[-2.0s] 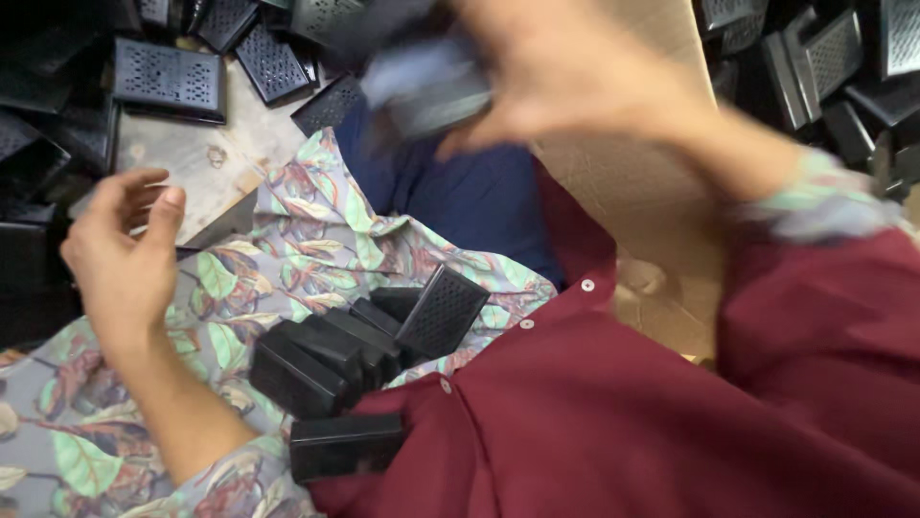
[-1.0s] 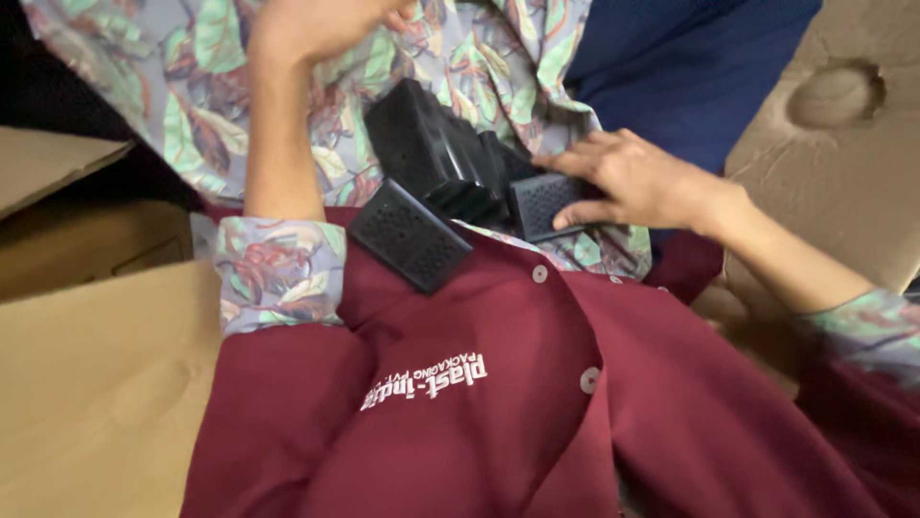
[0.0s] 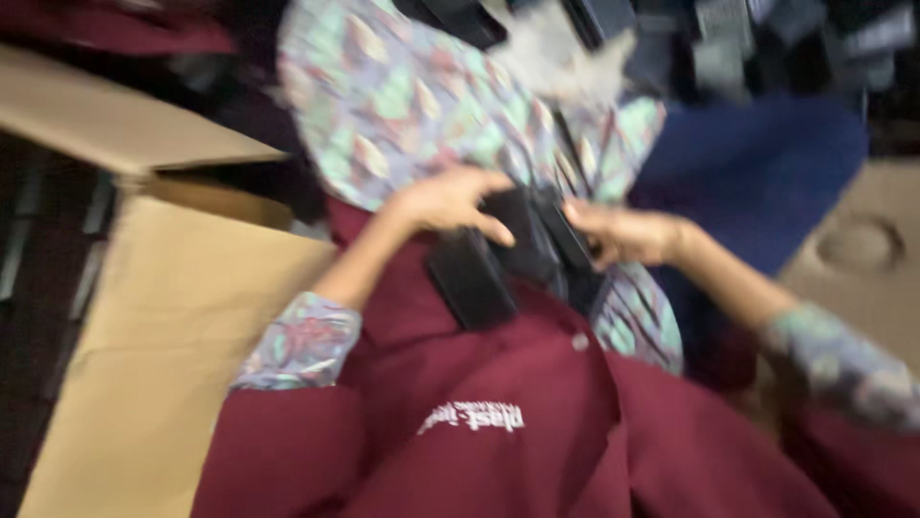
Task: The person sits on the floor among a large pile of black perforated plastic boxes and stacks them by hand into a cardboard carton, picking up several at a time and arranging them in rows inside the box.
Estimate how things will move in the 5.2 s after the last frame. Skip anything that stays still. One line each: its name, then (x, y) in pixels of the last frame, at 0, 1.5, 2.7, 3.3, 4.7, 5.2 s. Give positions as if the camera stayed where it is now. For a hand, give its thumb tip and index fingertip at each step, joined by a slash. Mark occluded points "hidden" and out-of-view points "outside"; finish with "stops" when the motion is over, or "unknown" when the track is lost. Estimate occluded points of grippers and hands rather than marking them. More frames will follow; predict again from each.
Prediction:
stack of black perforated plastic boxes: (520, 235) (580, 212) (494, 147) (498, 145) (515, 80) (519, 111)
black perforated plastic box: (471, 279) (471, 279) (471, 279) (471, 279) (471, 279) (504, 241)
left hand: (506, 243)/(512, 204) (598, 195)/(635, 158) (446, 188)/(452, 88) (459, 215)/(434, 95) (486, 176)/(433, 65) (490, 150)/(483, 127)
right hand: (572, 211)/(553, 212) (635, 137)/(617, 157) (535, 196)/(518, 81) (477, 236)/(531, 89) (517, 245)/(506, 208) (528, 284)/(513, 247)

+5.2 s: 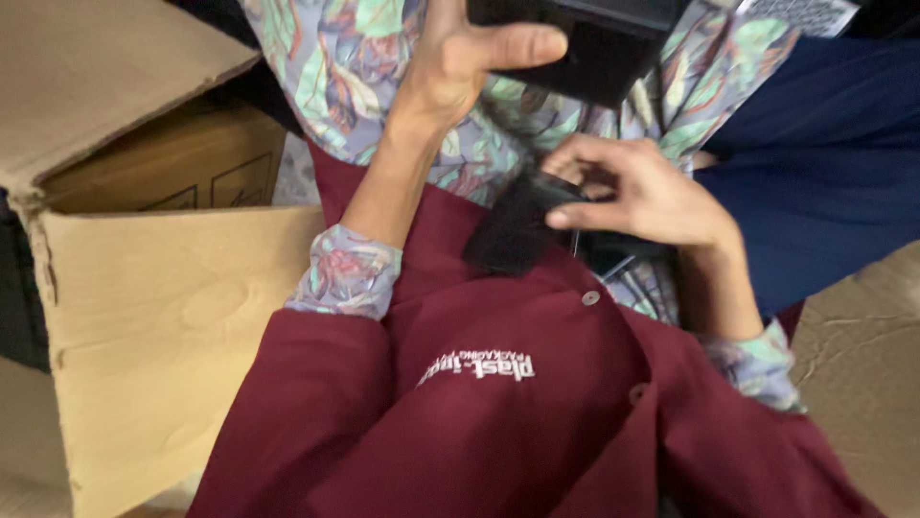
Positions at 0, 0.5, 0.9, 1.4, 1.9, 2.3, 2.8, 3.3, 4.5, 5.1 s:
stack of black perforated plastic boxes: (575, 40) (568, 23) (462, 126) (525, 127) (648, 110) (710, 97) (665, 112) (583, 108) (595, 59) (589, 80)
black perforated plastic box: (520, 220) outside (488, 39) (473, 75) (587, 34) outside (575, 19) (478, 60) (513, 15) (504, 37)
left hand: (542, 49)/(541, 4) (543, 126)/outside (463, 199)/(399, 25) (529, 185)/(473, 24) (627, 193)/(593, 36) (709, 202)/(641, 36) (668, 185)/(606, 43) (602, 171)/(563, 67) (304, 118)/(272, 108) (305, 129)/(271, 123)
right hand: (558, 223)/(552, 172) (749, 19)/outside (538, 73)/(520, 8) (577, 59)/outside (742, 11)/outside outside outside (583, 116)/outside (587, 137)/outside (609, 163)/(592, 6)

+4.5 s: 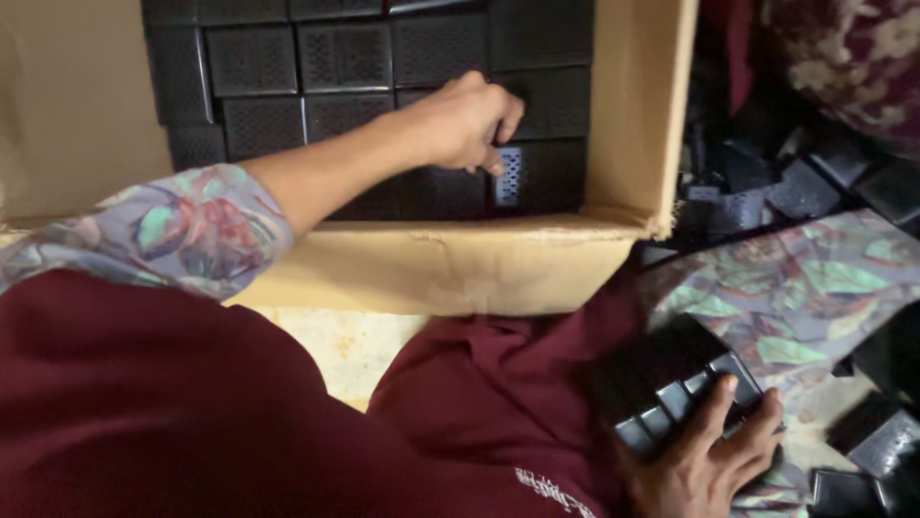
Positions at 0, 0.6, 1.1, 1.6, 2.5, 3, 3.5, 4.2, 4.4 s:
stack of black perforated plastic boxes: (668, 391) (655, 396) (608, 384) (576, 349) (573, 325) (569, 318) (603, 311) (615, 241) (572, 109)
black perforated plastic box: (716, 363) (698, 365) (649, 344) (626, 320) (612, 291) (608, 284) (647, 271) hidden hidden
right hand: (605, 408)/(727, 379) (599, 438)/(712, 383) (552, 423)/(643, 369) (528, 375)/(603, 313) (580, 386)/(666, 318) (525, 376)/(670, 329) (550, 381)/(694, 308) (644, 304)/(762, 192) (670, 264)/(773, 78)

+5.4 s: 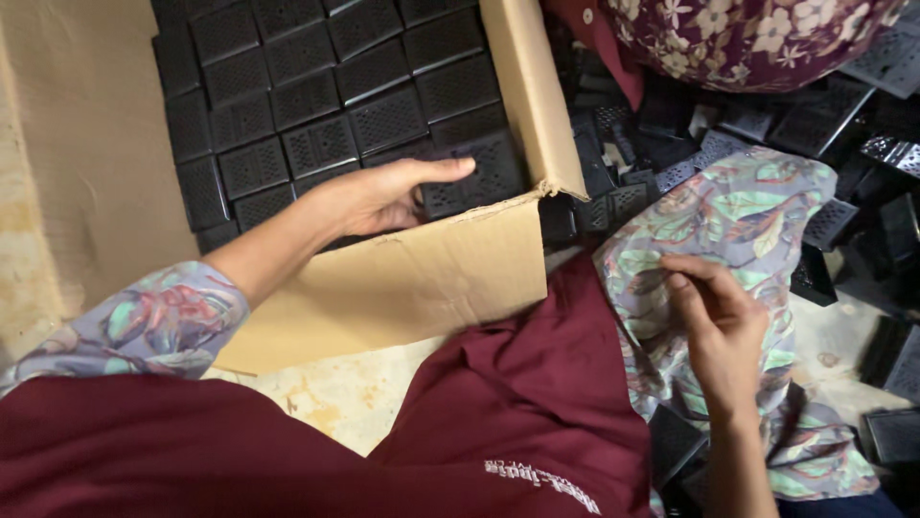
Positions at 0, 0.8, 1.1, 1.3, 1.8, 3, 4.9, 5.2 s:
stack of black perforated plastic boxes: (471, 176) (430, 149) (416, 140) hidden hidden (453, 91) hidden hidden
black perforated plastic box: hidden hidden hidden hidden hidden hidden (852, 362) (822, 382)
left hand: (463, 161)/(472, 178) (410, 120)/(441, 165) (403, 111)/(432, 160) (343, 93)/(367, 168) (284, 61)/(295, 54) (438, 62)/(435, 58) unknown
right hand: (677, 281)/(669, 264) (641, 313)/(629, 293) (638, 321)/(628, 295) (681, 366)/(672, 337) (650, 473)/(684, 435) (703, 321)/(727, 295) (807, 366)/(888, 376) (821, 389)/(828, 391)

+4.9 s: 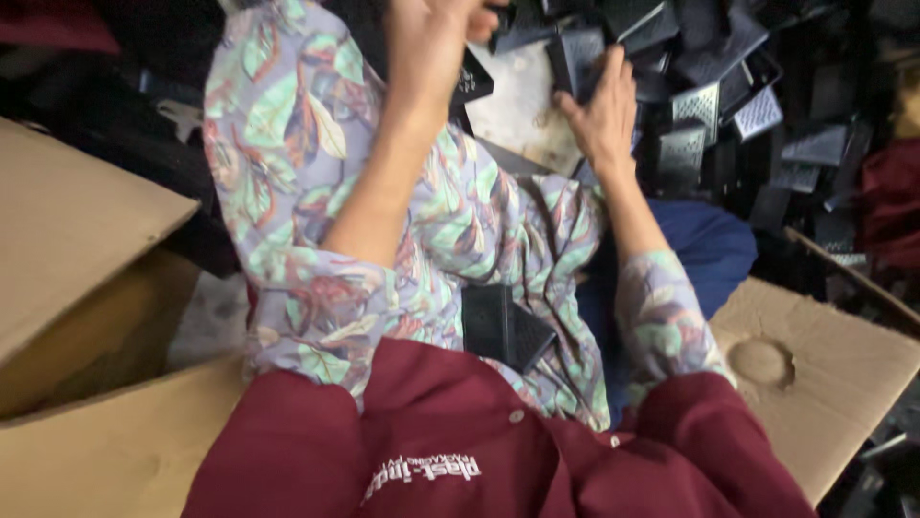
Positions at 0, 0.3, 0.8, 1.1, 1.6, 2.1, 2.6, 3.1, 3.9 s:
black perforated plastic box: (579, 63) (574, 99) (535, 108) (545, 91) (503, 82) (508, 90) (514, 91) (539, 65) (584, 35)
right hand: (559, 93)/(604, 54) (576, 107)/(583, 100) (590, 101)/(535, 87) (578, 89)/(556, 73) (510, 113)/(550, 46) (533, 93)/(537, 67) (514, 100)/(533, 63) (538, 96)/(565, 65) (563, 41)/(582, 16)

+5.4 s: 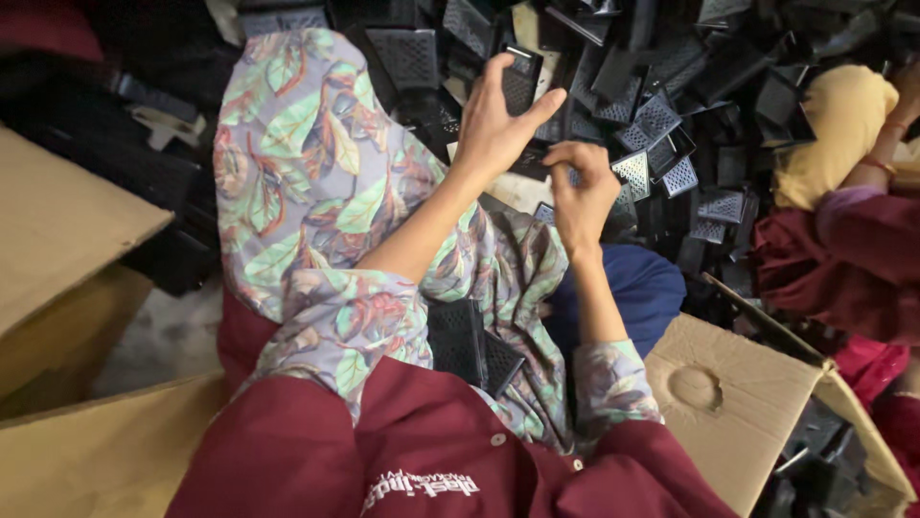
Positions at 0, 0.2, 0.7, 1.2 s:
black perforated plastic box half: (532, 161) (502, 167) (468, 234) (468, 175)
black perforated plastic box lid: hidden hidden (560, 152) (521, 160)
left hand: (553, 94)/(509, 61) (526, 114)/(491, 82) (505, 227)/(518, 230) (483, 134)/(479, 125)
right hand: (555, 166)/(552, 161) (534, 162)/(531, 164) (572, 159)/(572, 162) (542, 181)/(535, 165)

